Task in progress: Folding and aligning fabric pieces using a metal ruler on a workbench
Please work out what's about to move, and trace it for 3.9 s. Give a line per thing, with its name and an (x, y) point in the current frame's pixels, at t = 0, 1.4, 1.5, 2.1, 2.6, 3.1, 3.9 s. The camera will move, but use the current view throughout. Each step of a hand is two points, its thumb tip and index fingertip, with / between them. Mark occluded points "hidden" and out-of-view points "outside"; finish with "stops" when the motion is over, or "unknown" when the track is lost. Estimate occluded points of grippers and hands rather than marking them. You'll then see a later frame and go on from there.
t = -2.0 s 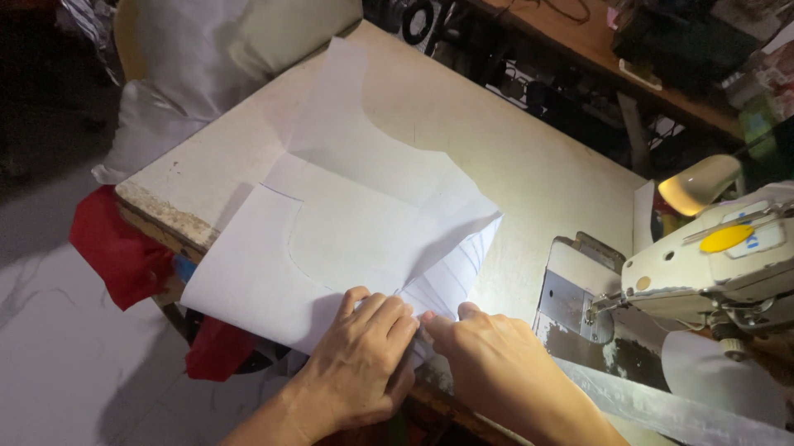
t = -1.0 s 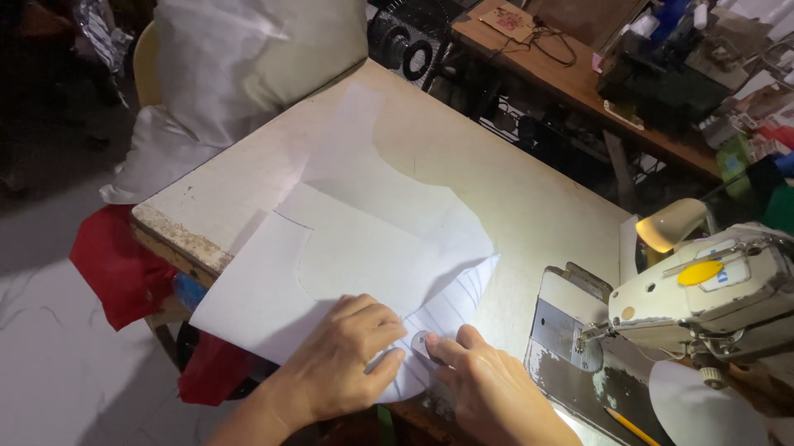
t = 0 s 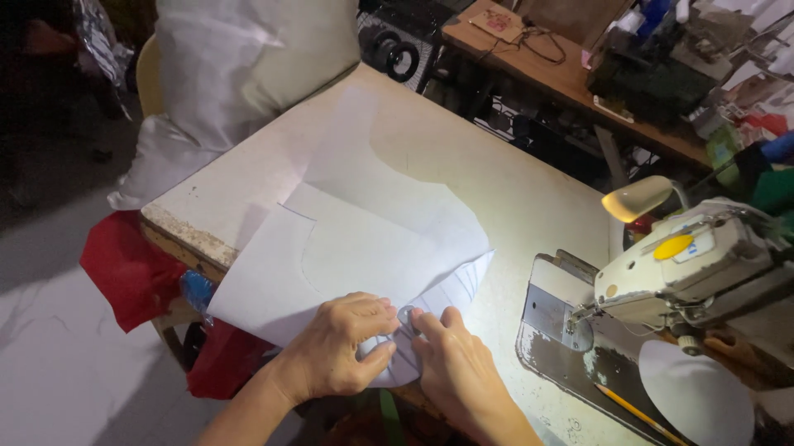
white pleated fabric piece: (360, 248) (414, 262) (416, 260) (449, 263) (408, 274) (384, 251) (375, 249)
metal ruler: (407, 318) (567, 372) (554, 355) stops
left hand: (391, 344)/(393, 336) (375, 323)/(395, 333) (376, 324)/(388, 332) (401, 332)/(415, 304) (296, 316)/(344, 332) (341, 381)/(387, 325) (350, 313)/(334, 301)
right hand: (416, 341)/(411, 322) (554, 377)/(552, 335) (532, 363)/(550, 299) (469, 365)/(474, 367) (498, 382)/(507, 324) (457, 320)/(461, 302) (408, 364)/(389, 318)

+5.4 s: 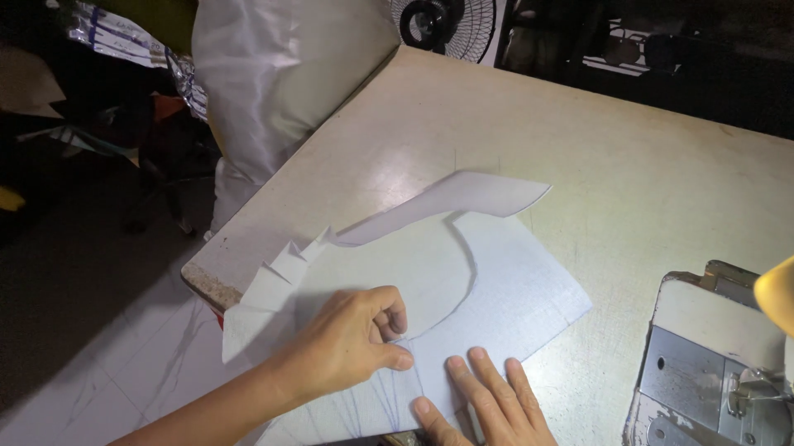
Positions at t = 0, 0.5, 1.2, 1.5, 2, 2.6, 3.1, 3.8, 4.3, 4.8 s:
white pleated fabric piece: (403, 304) (407, 301) (407, 296) (406, 301) (402, 300) (398, 305) (403, 324) (411, 330) stops
metal ruler: (676, 436) (676, 436) (676, 436) (676, 436) (676, 436) (676, 436) (690, 445) outside outside outside
left hand: (412, 365)/(396, 340) (404, 351)/(396, 336) (401, 348)/(399, 333) (402, 349)/(406, 332) (391, 390)/(406, 384) (389, 414)/(405, 392) (433, 444)/(449, 411) outside/(440, 423) (419, 410)/(441, 404) (421, 412)/(443, 403)
right hand: (423, 439)/(415, 397) (434, 412)/(419, 397) (439, 421)/(420, 395) (439, 439)/(421, 398) (473, 440)/(428, 391) outside/(420, 406) outside/(704, 408) (534, 438)/(528, 410) outside/(483, 432) outside/(515, 431)

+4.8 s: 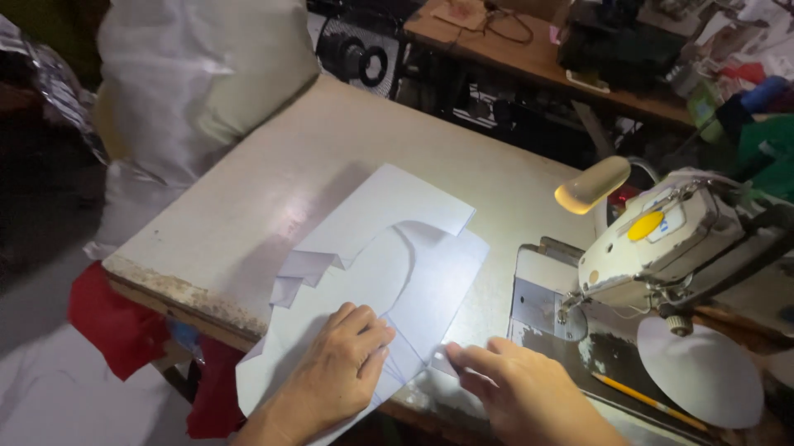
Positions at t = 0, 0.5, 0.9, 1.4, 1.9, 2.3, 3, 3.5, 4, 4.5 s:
metal ruler: (614, 419) (551, 420) (516, 411) (393, 342) (641, 441) (535, 358) stops
left hand: (380, 349)/(395, 339) (384, 354)/(386, 323) (381, 354)/(384, 315) (382, 360)/(385, 321) (385, 351)/(385, 320) (391, 325)/(393, 324) (377, 333)/(383, 315) (380, 334)/(385, 318) (376, 325)/(375, 325) (378, 324)/(368, 317)
right hand: (459, 384)/(444, 360) (409, 357)/(407, 346) (405, 352)/(400, 331) (407, 360)/(396, 341) (476, 371)/(467, 346) (474, 350)/(452, 330) (443, 366)/(421, 346) (432, 377)/(410, 359) (433, 376)/(409, 360) (425, 375)/(398, 355)

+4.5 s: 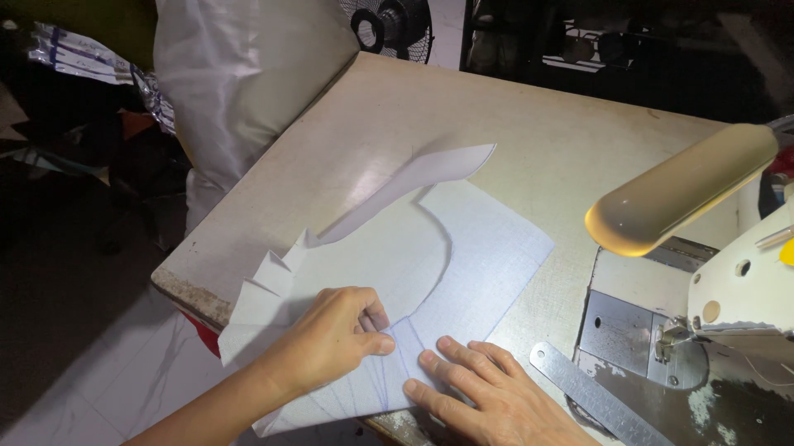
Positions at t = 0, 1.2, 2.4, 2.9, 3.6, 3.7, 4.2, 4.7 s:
left hand: (393, 346)/(384, 335) (390, 340)/(391, 340) (369, 384)/(395, 376) (379, 420)/(394, 377) (401, 356)/(394, 323) (402, 353)/(388, 328) (401, 344)/(381, 336) (401, 338)/(393, 331)
right hand: (445, 412)/(411, 385) (447, 428)/(413, 385) (434, 388)/(410, 369) (440, 422)/(405, 387) (442, 418)/(406, 390) (444, 418)/(406, 389) (449, 423)/(406, 389) (450, 423)/(406, 388)

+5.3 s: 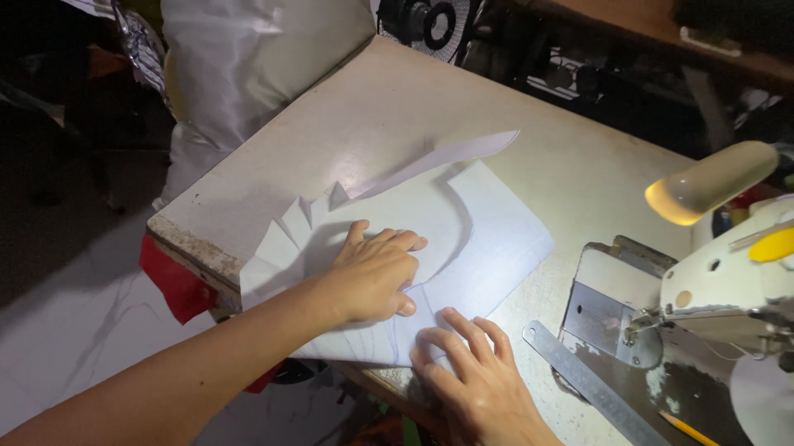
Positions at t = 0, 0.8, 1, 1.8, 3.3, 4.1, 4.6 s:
metal ruler: (595, 390) (595, 390) (560, 353) (623, 408) (577, 427) (426, 322) outside
left hand: (409, 313)/(398, 295) (370, 339)/(375, 344) (385, 343)/(375, 345) (385, 333)/(377, 334) (404, 307)/(411, 311) (408, 308)/(411, 278) (407, 304)/(409, 277)
right hand: (434, 378)/(420, 362) (502, 376)/(486, 325) (575, 381)/(576, 341) (494, 381)/(455, 339) (455, 365)/(445, 328) (443, 354)/(441, 318) (430, 342)/(431, 298)

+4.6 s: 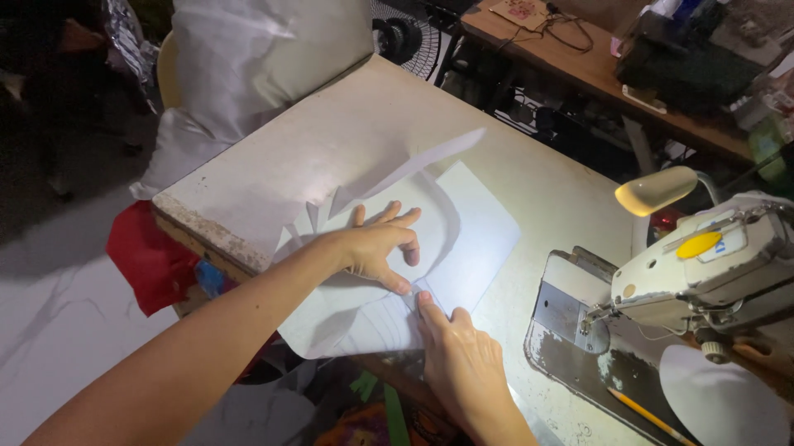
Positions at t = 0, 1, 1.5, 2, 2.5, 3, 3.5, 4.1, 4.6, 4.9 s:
white pleated fabric piece: (397, 254) (402, 259) (407, 257) (405, 256) (406, 260) (411, 252) (414, 254) (419, 246) stops
metal ruler: (527, 415) (578, 353) stops
left hand: (405, 293)/(406, 270) (418, 291)/(408, 270) (422, 325)/(432, 303) (424, 310)/(440, 298) (418, 319)/(431, 306) (417, 309)/(419, 303) (423, 311)/(435, 302) (427, 305)/(428, 299) (425, 306)/(422, 296) (425, 297)/(423, 296)
right hand: (422, 329)/(423, 291) (485, 347)/(461, 325) (477, 345)/(457, 326) (479, 361)/(458, 332) (461, 361)/(450, 340) (459, 362)/(448, 337) (454, 373)/(448, 335) (463, 358)/(445, 337) (464, 352)/(445, 335) (459, 349)/(438, 328)

